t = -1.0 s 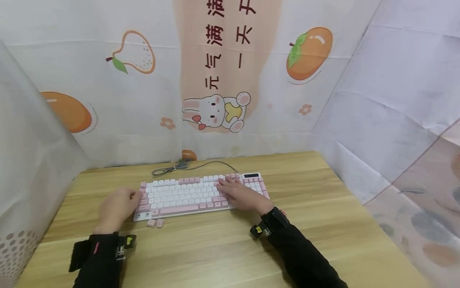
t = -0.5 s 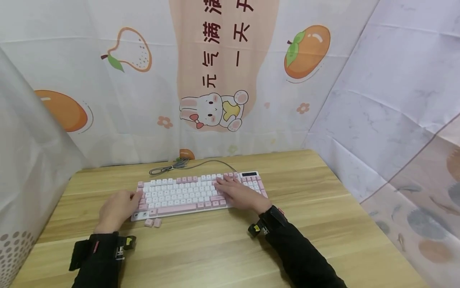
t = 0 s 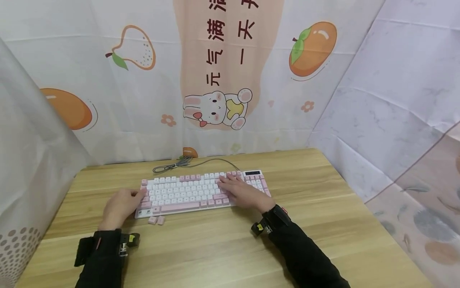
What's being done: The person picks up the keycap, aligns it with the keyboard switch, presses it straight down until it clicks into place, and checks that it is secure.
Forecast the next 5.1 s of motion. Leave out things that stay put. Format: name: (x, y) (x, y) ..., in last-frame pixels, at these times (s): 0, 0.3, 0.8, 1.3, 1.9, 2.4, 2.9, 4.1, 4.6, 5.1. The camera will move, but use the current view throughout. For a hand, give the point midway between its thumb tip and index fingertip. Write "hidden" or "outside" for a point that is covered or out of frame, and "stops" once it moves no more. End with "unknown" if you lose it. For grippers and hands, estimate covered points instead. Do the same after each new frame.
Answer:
left hand: (144, 196) (144, 196) (143, 195) (144, 196) (143, 197) (144, 197) (146, 202) (160, 214) (158, 227) (156, 229)

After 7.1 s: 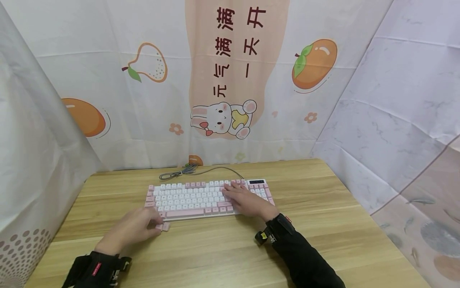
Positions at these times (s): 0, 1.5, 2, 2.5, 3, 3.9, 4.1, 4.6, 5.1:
wider pink keycap: (159, 226) (146, 218) (143, 216) (144, 215) (144, 215) (145, 216) (145, 215) (146, 215) hidden
left hand: (164, 231) (152, 223) (148, 220) stops

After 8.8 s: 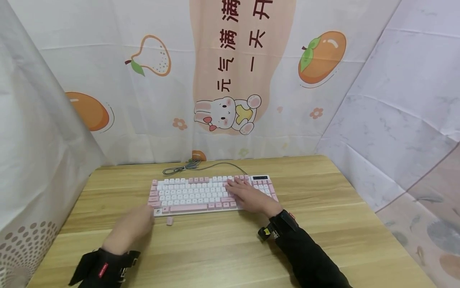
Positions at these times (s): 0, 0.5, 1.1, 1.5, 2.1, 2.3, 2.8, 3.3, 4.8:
left hand: (152, 223) (152, 223) (153, 214) (152, 217) (154, 216) (154, 216) (154, 216) (153, 212) (172, 217)

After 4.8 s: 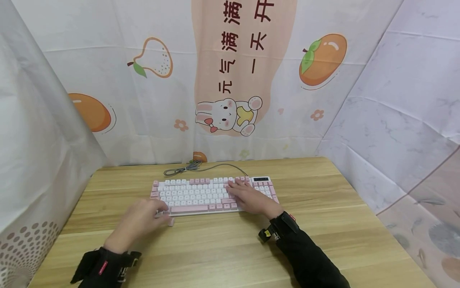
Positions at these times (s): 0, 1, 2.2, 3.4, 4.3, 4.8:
small pink keycap: (171, 222) (172, 222) (172, 222) (171, 221) (160, 213) (159, 212)
left hand: (173, 218) (174, 221) (178, 227) (175, 226) (165, 216) (163, 216)

